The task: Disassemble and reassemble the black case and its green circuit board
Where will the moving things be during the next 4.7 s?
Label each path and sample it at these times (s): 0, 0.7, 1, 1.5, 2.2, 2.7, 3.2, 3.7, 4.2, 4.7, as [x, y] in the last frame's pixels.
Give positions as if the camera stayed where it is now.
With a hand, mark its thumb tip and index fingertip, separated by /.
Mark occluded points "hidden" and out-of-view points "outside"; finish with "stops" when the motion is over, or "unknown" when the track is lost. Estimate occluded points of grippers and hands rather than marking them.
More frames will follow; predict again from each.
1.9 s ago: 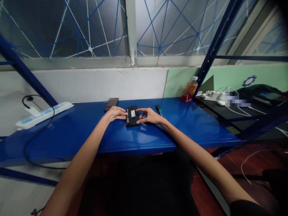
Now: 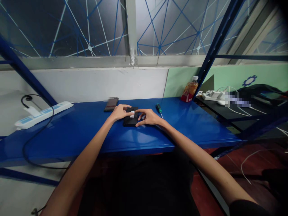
green-handled screwdriver: [160, 110] [160, 110] [159, 110] [161, 97] [158, 99] [156, 98] [151, 100] [152, 98] [153, 97] [154, 97]
left hand: [133, 115]/[132, 108] [138, 122]/[142, 111] [133, 123]/[144, 115] [143, 123]/[145, 113] [144, 122]/[145, 112] [145, 119]/[144, 115] [145, 117]/[143, 117] [144, 115]/[143, 116] [144, 114]/[144, 114] [142, 111]/[141, 112]
right hand: [137, 127]/[134, 113] [154, 103]/[159, 101] [155, 109]/[159, 106] [159, 96]/[160, 93] [155, 99]/[159, 92] [153, 99]/[156, 93] [148, 99]/[152, 94] [149, 98]/[154, 93] [151, 96]/[156, 92] [151, 97]/[157, 94]

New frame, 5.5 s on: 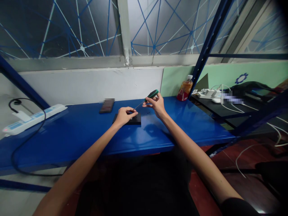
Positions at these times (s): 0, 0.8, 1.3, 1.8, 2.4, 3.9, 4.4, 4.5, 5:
black case with white label: [128, 119] [128, 119] [129, 119] [128, 113] stops
green-handled screwdriver: [148, 98] [156, 95] [157, 94] [155, 95] [153, 96] hidden [153, 98] stops
left hand: [138, 113]/[136, 113] [143, 114]/[141, 111] [140, 124]/[142, 113] [136, 115]/[135, 104] stops
right hand: [146, 98]/[151, 94] [154, 93]/[160, 89] [154, 92]/[161, 92] [152, 93]/[159, 92] [150, 94]/[157, 92] unknown

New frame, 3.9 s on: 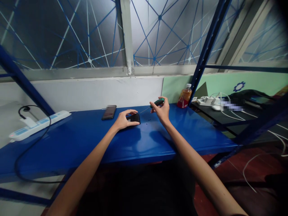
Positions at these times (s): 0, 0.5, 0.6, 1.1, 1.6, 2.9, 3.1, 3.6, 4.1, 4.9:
black case with white label: [130, 121] [130, 120] [130, 121] [131, 121] [130, 120] [127, 126] [128, 126] [127, 126] [124, 125] [124, 122]
green-handled screwdriver: hidden [154, 105] [154, 105] [154, 105] [153, 105] [153, 117] stops
left hand: [139, 123]/[138, 113] [139, 123]/[138, 113] [139, 122]/[138, 113] [138, 122]/[137, 113] [139, 122]/[137, 113] [138, 122]/[140, 119] [138, 122]/[140, 120] [143, 125]/[139, 124] [141, 128]/[140, 120] [138, 128]/[140, 118]

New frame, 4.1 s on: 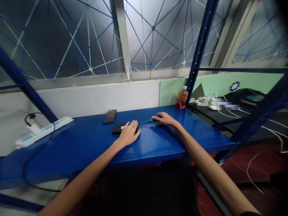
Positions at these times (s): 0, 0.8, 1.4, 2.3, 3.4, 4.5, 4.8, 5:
left hand: [140, 130]/[139, 122] [137, 130]/[139, 121] [137, 130]/[139, 121] [137, 130]/[140, 122] [137, 130]/[138, 117] stops

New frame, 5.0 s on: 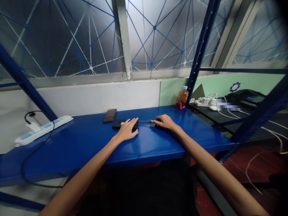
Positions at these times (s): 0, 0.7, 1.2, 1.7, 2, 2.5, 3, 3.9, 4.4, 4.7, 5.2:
green-handled screwdriver: [151, 121] [151, 121] [158, 119] [159, 121] [158, 120] [157, 121] stops
left hand: [137, 130]/[138, 118] [137, 130]/[138, 117] [138, 130]/[139, 118] [141, 128]/[144, 122] [145, 128]/[146, 122] [144, 125]/[144, 126] [143, 125]/[144, 125] [143, 125]/[144, 127] stops
right hand: [151, 121]/[158, 124] [152, 119]/[156, 123] [160, 115]/[162, 119] [160, 116]/[163, 119] [160, 115]/[162, 120] [159, 116]/[161, 121] stops

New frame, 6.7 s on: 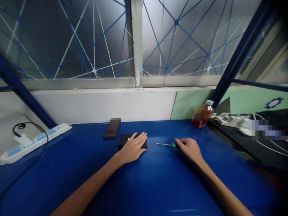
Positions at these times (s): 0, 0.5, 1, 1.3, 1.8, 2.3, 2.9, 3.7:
green-handled screwdriver: [173, 145] [173, 148] [169, 149] [168, 148] [169, 147] [166, 146] stops
right hand: [175, 139]/[179, 149] [174, 140]/[183, 151] [170, 141]/[179, 153] [169, 139]/[178, 152] [171, 138]/[179, 152] [170, 138]/[173, 151] [170, 139]/[172, 151] [169, 138]/[170, 149]

